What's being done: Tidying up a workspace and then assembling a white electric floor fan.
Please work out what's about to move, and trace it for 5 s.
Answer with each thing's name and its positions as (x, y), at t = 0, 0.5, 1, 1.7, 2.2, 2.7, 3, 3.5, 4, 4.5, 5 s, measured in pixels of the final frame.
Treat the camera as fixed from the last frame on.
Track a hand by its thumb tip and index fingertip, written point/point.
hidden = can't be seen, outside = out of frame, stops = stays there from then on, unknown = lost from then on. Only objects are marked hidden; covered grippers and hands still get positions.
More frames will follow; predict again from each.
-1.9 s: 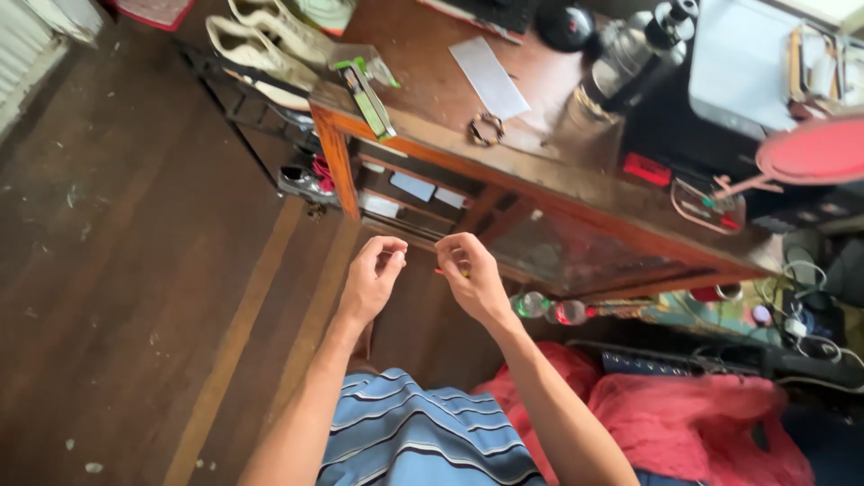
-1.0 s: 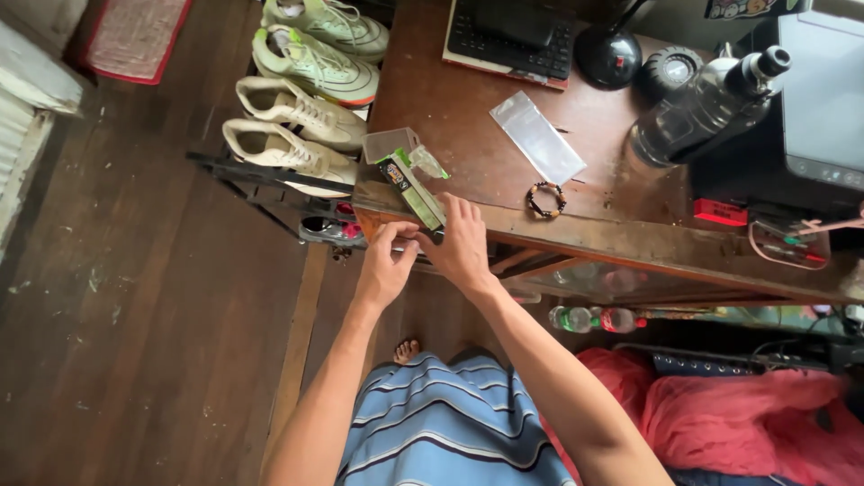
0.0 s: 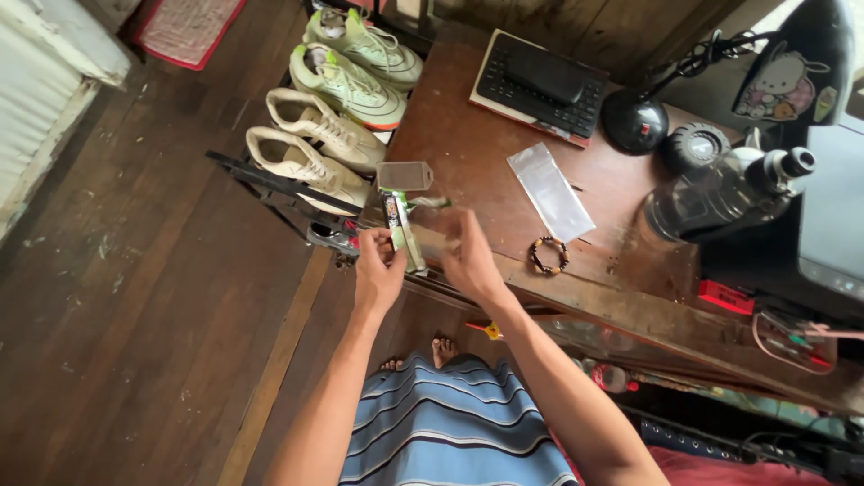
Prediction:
green snack wrapper: (402, 229) (399, 233) (406, 227) (413, 217) (408, 205) (407, 186) stops
small clear plastic case: (404, 175) (404, 175) (421, 185) (459, 203) (484, 205) (522, 183) (535, 149) (542, 100) (549, 83) stops
left hand: (402, 249)/(387, 234) (386, 254)/(385, 235) (384, 248)/(393, 230) (381, 234)/(394, 217) (383, 218)/(395, 201) (398, 214)/(407, 192) (436, 174)/(447, 151) (502, 116)/(507, 84) (522, 98)/(525, 62) stops
right hand: (448, 249)/(446, 215) (413, 209)/(408, 185) (436, 212)/(445, 176) (470, 206)/(488, 195) (502, 202)/(505, 201) (543, 186)/(559, 188) (557, 151)/(572, 152) (564, 96)/(577, 94) (566, 79)/(585, 69) (556, 92)/(572, 67) (558, 90)/(578, 65)

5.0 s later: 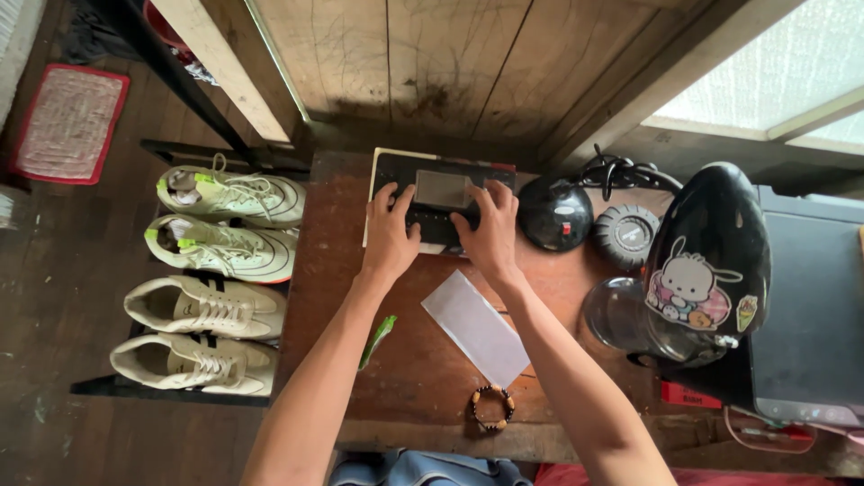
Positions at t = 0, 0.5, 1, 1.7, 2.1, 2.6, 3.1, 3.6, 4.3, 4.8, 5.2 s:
beaded bracelet: (493, 406) (493, 406) (493, 406) (475, 406) (487, 395) (643, 392) (805, 370) (836, 327) (835, 312) (853, 342) (853, 342)
left hand: (416, 227)/(411, 188) (431, 326)/(432, 304) (462, 415)/(461, 393) (465, 399)/(462, 391) (477, 382)/(476, 377) (629, 400)/(634, 396) (786, 374)/(822, 358) (810, 317)/(837, 306) (798, 306)/(830, 292) (843, 373)/outside (627, 383)/(640, 377)
right hand: (456, 218)/(469, 188) (483, 330)/(491, 310) (482, 422)/(490, 399) (485, 413)/(490, 395) (502, 400)/(503, 389) (664, 413)/(678, 409) (819, 394)/(839, 385) (851, 351)/outside (844, 338)/outside outside (664, 420)/(677, 413)

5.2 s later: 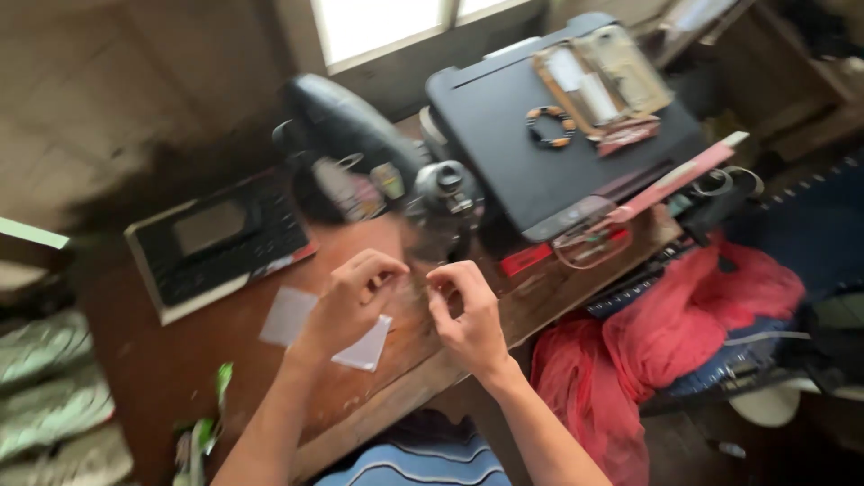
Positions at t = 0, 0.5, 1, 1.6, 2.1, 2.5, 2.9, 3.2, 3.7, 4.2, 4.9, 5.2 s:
clear plastic sleeve: (300, 321) (300, 321) (323, 343) (341, 358) (362, 451) outside outside outside outside outside hidden hidden
left hand: (396, 282)/(401, 270) (308, 371)/(309, 360) (318, 395)/(316, 381) (324, 414)/(320, 396) outside outside outside outside outside outside (357, 479)/(352, 469) outside/(355, 477)
right hand: (432, 290)/(433, 278) (340, 353)/(332, 340) (348, 372)/(342, 335) (364, 363)/(361, 343) (395, 469)/(389, 446) outside outside outside outside outside/(397, 482) (391, 435)/(389, 418) (396, 430)/(389, 420)

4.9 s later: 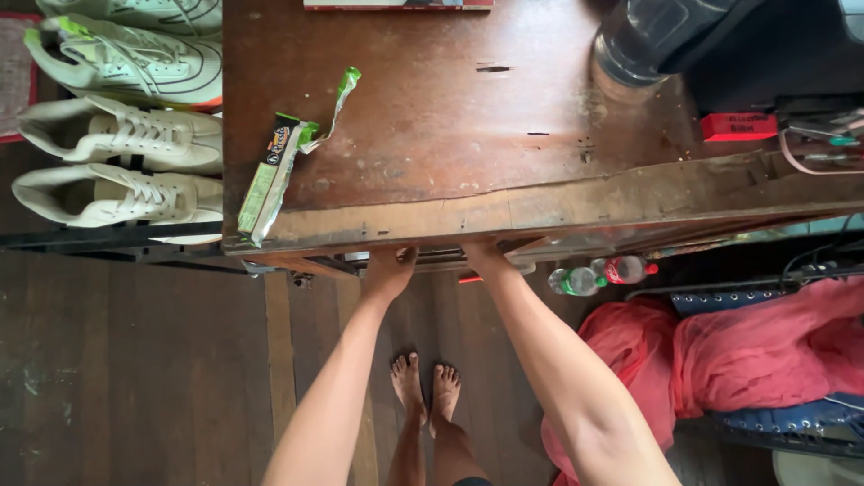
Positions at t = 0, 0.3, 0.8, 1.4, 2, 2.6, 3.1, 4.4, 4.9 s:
green-capped plastic bottle: (576, 281) (576, 281) (576, 281) (576, 281) (576, 281) (576, 281) (576, 281) (557, 280) (554, 280)
red-capped Coca-Cola bottle: (625, 270) (625, 270) (625, 270) (625, 270) (625, 270) (625, 270) (625, 270) (600, 265) (591, 274)
left hand: (414, 248)/(412, 240) (418, 263)/(417, 241) (458, 298)/(460, 282) (598, 414)/(611, 398) outside (676, 478)/(687, 463) (677, 392)/(686, 379) (588, 296)/(598, 278) (585, 289)/(590, 283)
right hand: (455, 240)/(459, 225) (464, 236)/(460, 225) (502, 298)/(500, 287) (642, 437)/(644, 425) outside outside (728, 427)/(726, 417) (636, 280)/(656, 260) (636, 279)/(650, 269)

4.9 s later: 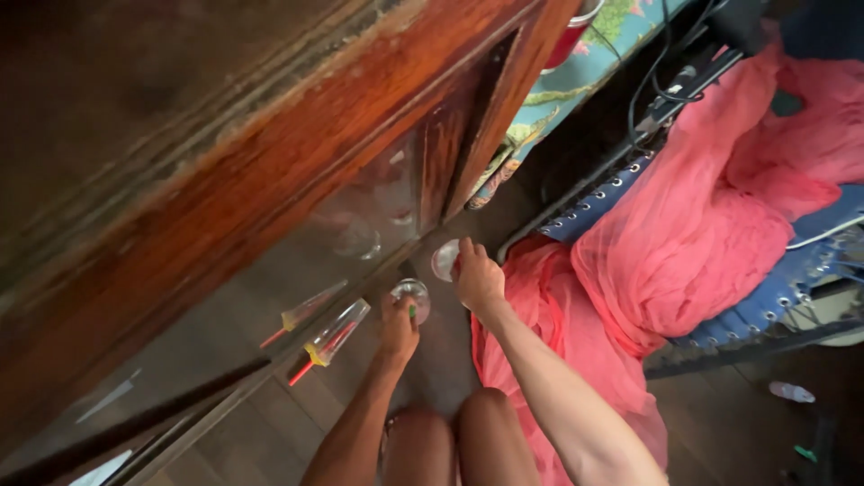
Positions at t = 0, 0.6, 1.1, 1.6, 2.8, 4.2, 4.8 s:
green-capped plastic bottle: (409, 300) (407, 331) (386, 423) hidden hidden hidden hidden
red-capped Coca-Cola bottle: (450, 261) (468, 281) (490, 367) hidden hidden hidden hidden
left hand: (413, 314)/(413, 304) (410, 352)/(408, 331) outside unknown
right hand: (455, 268)/(464, 243) (477, 304)/(490, 277) outside/(604, 457) unknown

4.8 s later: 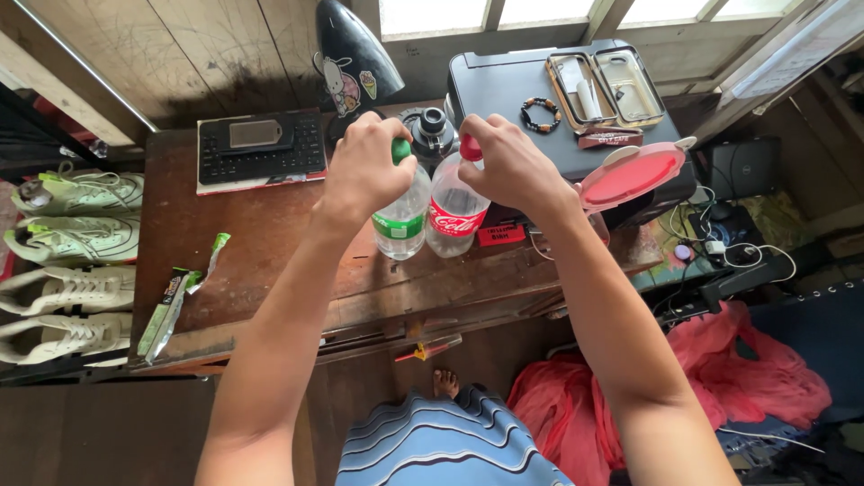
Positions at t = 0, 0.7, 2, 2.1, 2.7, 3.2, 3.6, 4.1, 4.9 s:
green-capped plastic bottle: (401, 213) (405, 192) stops
left hand: (409, 156)/(406, 140) (419, 155)/(408, 110) (659, 428)/(674, 429) (677, 452)/(694, 455) outside outside outside outside outside
right hand: (465, 164)/(468, 138) (457, 169)/(475, 119) (674, 441)/(693, 433) (694, 465)/(713, 457) outside outside outside outside outside

